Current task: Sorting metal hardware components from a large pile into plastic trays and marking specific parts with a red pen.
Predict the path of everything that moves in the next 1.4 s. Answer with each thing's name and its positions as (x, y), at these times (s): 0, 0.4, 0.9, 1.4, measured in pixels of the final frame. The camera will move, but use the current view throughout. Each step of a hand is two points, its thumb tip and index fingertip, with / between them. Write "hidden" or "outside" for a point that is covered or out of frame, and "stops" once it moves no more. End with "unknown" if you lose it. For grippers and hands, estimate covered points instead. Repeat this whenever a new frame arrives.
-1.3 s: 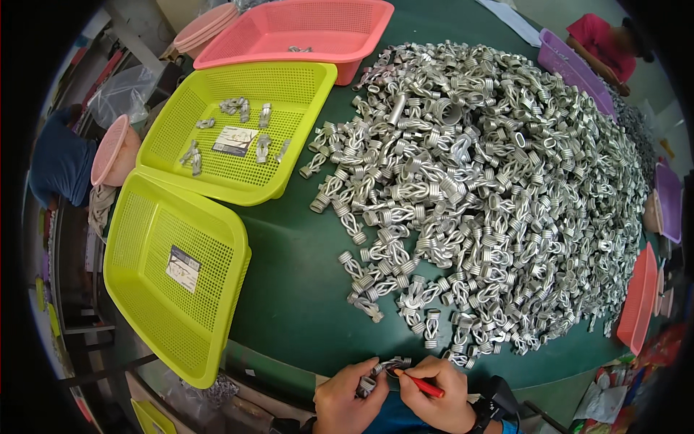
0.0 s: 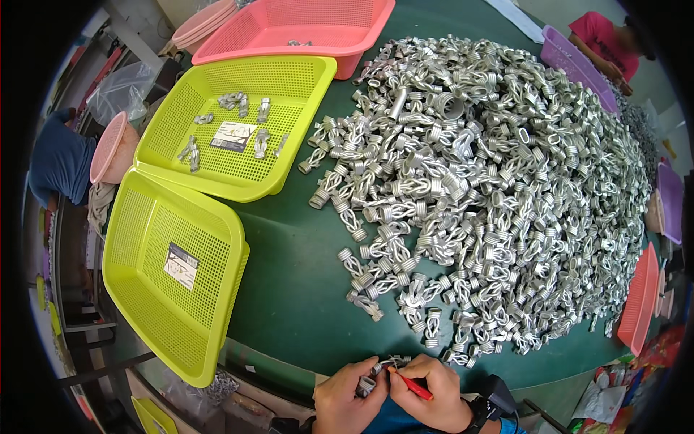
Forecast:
red pen: (413, 385) (449, 378) (470, 392) (544, 387)
silver metal looped part: (390, 363) (389, 364) (426, 386) (531, 370)
left hand: (382, 374)/(375, 359) (380, 375)/(372, 360) (399, 389)/(406, 371) (431, 375)/(437, 372)
right hand: (391, 380)/(409, 375) (422, 376)/(430, 367) (443, 398)/(454, 386) (530, 380)/(541, 373)

